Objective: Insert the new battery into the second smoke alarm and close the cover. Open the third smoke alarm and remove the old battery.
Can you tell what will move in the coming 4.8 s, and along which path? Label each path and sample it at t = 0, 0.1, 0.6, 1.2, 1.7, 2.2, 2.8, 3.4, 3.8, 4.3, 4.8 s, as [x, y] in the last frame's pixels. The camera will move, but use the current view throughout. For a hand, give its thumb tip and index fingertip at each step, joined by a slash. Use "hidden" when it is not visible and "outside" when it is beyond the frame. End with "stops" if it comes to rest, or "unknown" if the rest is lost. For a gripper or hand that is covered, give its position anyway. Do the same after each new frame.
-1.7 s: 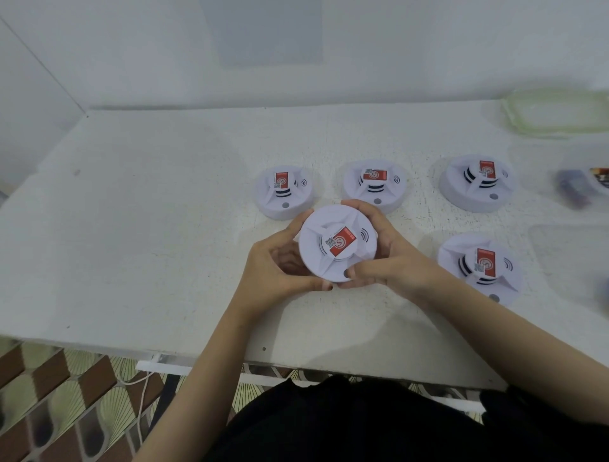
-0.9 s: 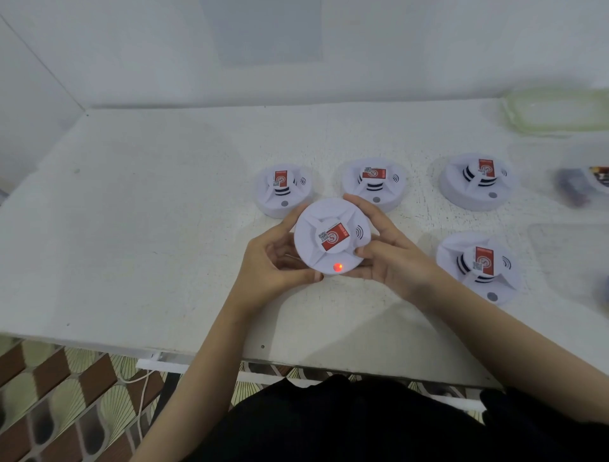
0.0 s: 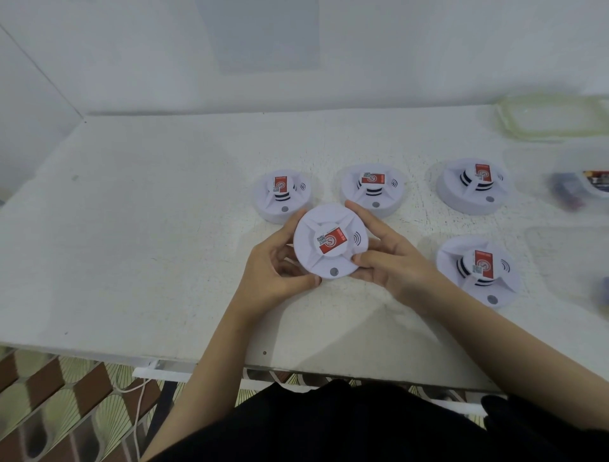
white smoke alarm with red sticker: [330, 241] [331, 241] [329, 243] [326, 246] [326, 246] [333, 270] stops
white smoke alarm with red sticker: [473, 186] [473, 186] [473, 186] [473, 186] [473, 186] [473, 186] [473, 186] [513, 168] [494, 196] [505, 206] [487, 219]
white plastic alarm back cover plate: hidden hidden hidden hidden hidden hidden hidden [516, 159] [502, 188] [518, 199] [499, 213]
left hand: [325, 271]/[309, 210] [326, 272]/[309, 209] [332, 277]/[312, 206] [331, 281]/[309, 216] [332, 283]/[310, 216] [339, 311]/[320, 243] [388, 249]/[379, 221] [448, 246]/[433, 186] [493, 243]/[460, 170] [495, 246]/[464, 176] [492, 267]/[471, 178]
right hand: [352, 261]/[343, 207] [351, 262]/[342, 208] [351, 265]/[343, 213] [346, 268]/[343, 215] [347, 266]/[340, 217] [350, 278]/[346, 237] [438, 199]/[464, 145] [582, 153]/[493, 142] [557, 196]/[527, 142] [514, 235]/[515, 168] [507, 250]/[491, 190]

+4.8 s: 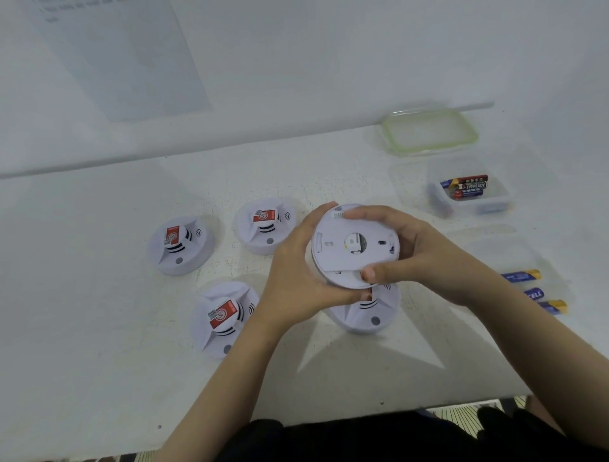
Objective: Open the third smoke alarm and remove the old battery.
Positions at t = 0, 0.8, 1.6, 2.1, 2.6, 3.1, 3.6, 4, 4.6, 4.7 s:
white smoke alarm with red sticker: [355, 246] [342, 253] [315, 229] [344, 221] [412, 217] [472, 217] [500, 229] [507, 225] [502, 218] [498, 222]
white plastic alarm back cover plate: [355, 243] [344, 252] [389, 200] [409, 232] stops
black Eveready AA battery: hidden hidden [333, 224] [368, 216] [433, 216] [493, 217] [521, 226] [530, 219] [566, 275] [567, 273]
black Eveready AA battery: hidden hidden [325, 226] [356, 218] [417, 219] [471, 220] [497, 231] [501, 227] [492, 219] [490, 225]
left hand: [365, 292]/[335, 210] [349, 298]/[330, 214] [340, 265]/[300, 199] [368, 261]/[325, 188] [433, 266]/[398, 177] [493, 267]/[460, 174] [525, 276]/[512, 177] [535, 272]/[516, 176] [527, 273]/[520, 170] [526, 274]/[504, 174]
right hand: [364, 279]/[346, 222] [359, 276]/[342, 227] [376, 217]/[408, 208] [381, 198]/[377, 181] [448, 212]/[432, 193] [510, 216]/[506, 192] [522, 219]/[541, 207] [534, 213]/[553, 190] [569, 257]/[560, 251] [566, 256]/[542, 227]

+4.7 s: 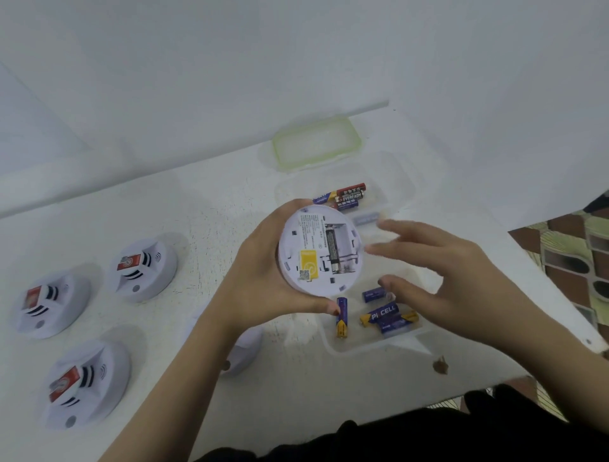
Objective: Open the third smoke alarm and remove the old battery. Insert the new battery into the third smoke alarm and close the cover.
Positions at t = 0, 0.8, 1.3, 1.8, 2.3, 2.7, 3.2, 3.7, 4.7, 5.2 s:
white smoke alarm with red sticker: [321, 251] [340, 248] [333, 241] [302, 212] [278, 185] [277, 190] [296, 192] [300, 189] [282, 179] [272, 179]
black Eveready AA battery: [399, 293] [403, 282] stops
black Eveready AA battery: [333, 248] [356, 248] [357, 244] [388, 297] stops
blue and red AA battery: hidden hidden hidden hidden [341, 197] [336, 178] [316, 178] [322, 183] [298, 170] [288, 170]
left hand: [340, 306]/[318, 201] [359, 292]/[337, 195] [351, 287]/[327, 191] [324, 248]/[282, 174] [305, 213]/[253, 158] [307, 215]/[261, 160] [323, 223]/[276, 156] [329, 214]/[287, 146] [313, 204]/[265, 151] [301, 203]/[251, 152]
right hand: [382, 280]/[364, 251] [368, 261]/[355, 233] [361, 262]/[354, 234] [378, 254]/[360, 245] [332, 205]/[328, 205] [330, 173]/[326, 158] [315, 171]/[311, 159] [321, 165]/[317, 170] [318, 211]/[354, 196] [319, 215]/[336, 210]

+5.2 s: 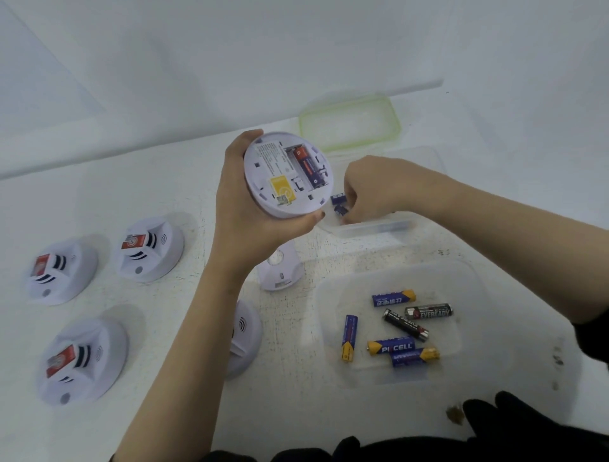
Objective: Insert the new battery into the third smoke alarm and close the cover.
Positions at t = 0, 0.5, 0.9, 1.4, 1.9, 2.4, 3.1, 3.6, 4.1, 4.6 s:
white smoke alarm with red sticker: [288, 175] [287, 179] [298, 185] [297, 192] [279, 191] [227, 211] [135, 230] [120, 235] [97, 260] [58, 285]
white plastic alarm back cover plate: [279, 266] [279, 266] [279, 266] [279, 266] [279, 266] [279, 266] [263, 255] [258, 233] [115, 256] [85, 274]
blue and red AA battery: [308, 166] [307, 170] [319, 173] [323, 178] [308, 177] [252, 193] [159, 218] [144, 225] hidden hidden
blue and red AA battery: [341, 210] [348, 170] [335, 192] [315, 188] [295, 184] [238, 199] [149, 222] [134, 228] hidden hidden
left hand: [320, 208]/[268, 140] [318, 213]/[267, 142] [333, 219]/[283, 143] [331, 230]/[280, 149] [309, 240]/[250, 141] [261, 263]/[199, 163] [168, 276]/[117, 184] [138, 283]/[105, 189] [111, 318]/[83, 211] [70, 353]/[50, 225]
right hand: [340, 216]/[361, 212] [351, 177]/[355, 175] [331, 201]/[335, 185] [329, 202]/[309, 180] [305, 205]/[295, 119] [244, 226]/[225, 142] [235, 269]/[278, 251] [244, 256]/[273, 243] [115, 291]/[97, 219] [83, 311]/[63, 238]

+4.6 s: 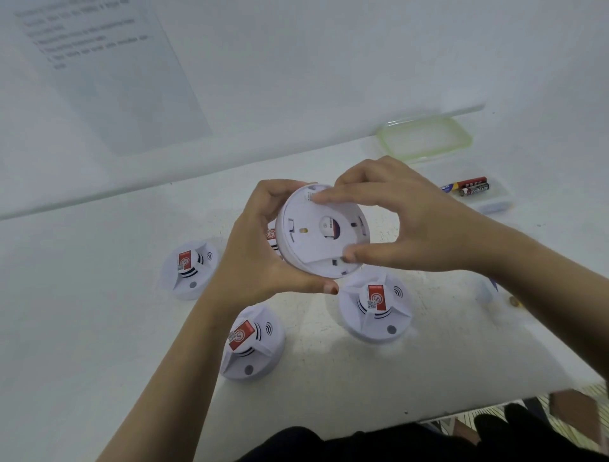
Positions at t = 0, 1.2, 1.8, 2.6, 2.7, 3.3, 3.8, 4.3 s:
white smoke alarm with red sticker: [323, 231] [322, 233] [349, 225] [335, 252] [335, 252] [335, 255] [334, 254] [329, 257]
left hand: [339, 284]/[309, 188] [353, 287]/[308, 190] [357, 277]/[325, 196] [332, 301]/[316, 223] [334, 303]/[316, 222] [333, 304]/[314, 224] [332, 305]/[314, 224] [324, 304]/[308, 225]
right hand: [342, 251]/[314, 199] [323, 251]/[318, 196] [380, 204]/[325, 197] [344, 287]/[336, 211] [344, 288]/[336, 213] [344, 290]/[337, 215] [344, 287]/[337, 216] [354, 278]/[334, 216]

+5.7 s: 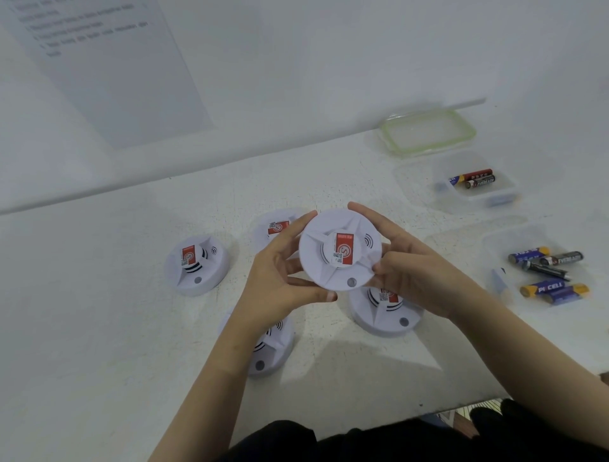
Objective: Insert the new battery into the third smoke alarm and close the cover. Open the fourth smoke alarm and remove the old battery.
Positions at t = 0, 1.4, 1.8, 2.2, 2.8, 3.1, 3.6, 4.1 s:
white smoke alarm with red sticker: [340, 250] [337, 237] [372, 200] [372, 211] stops
white smoke alarm with red sticker: [279, 233] [279, 233] [279, 233] [279, 233] [296, 215] [343, 212] [337, 241] [332, 255]
left hand: [337, 297]/[319, 217] [337, 284]/[317, 207] [378, 232]/[354, 186] [371, 241]/[346, 200] [317, 245]/[294, 185] [363, 248]/[316, 189] [343, 291]/[325, 206] [338, 296]/[329, 217]
right hand: [371, 268]/[346, 211] [369, 259]/[354, 211] [402, 207]/[392, 196] [390, 206]/[391, 205] [392, 197]/[395, 183] [378, 201]/[355, 180] [347, 274]/[333, 210] [342, 288]/[312, 227]

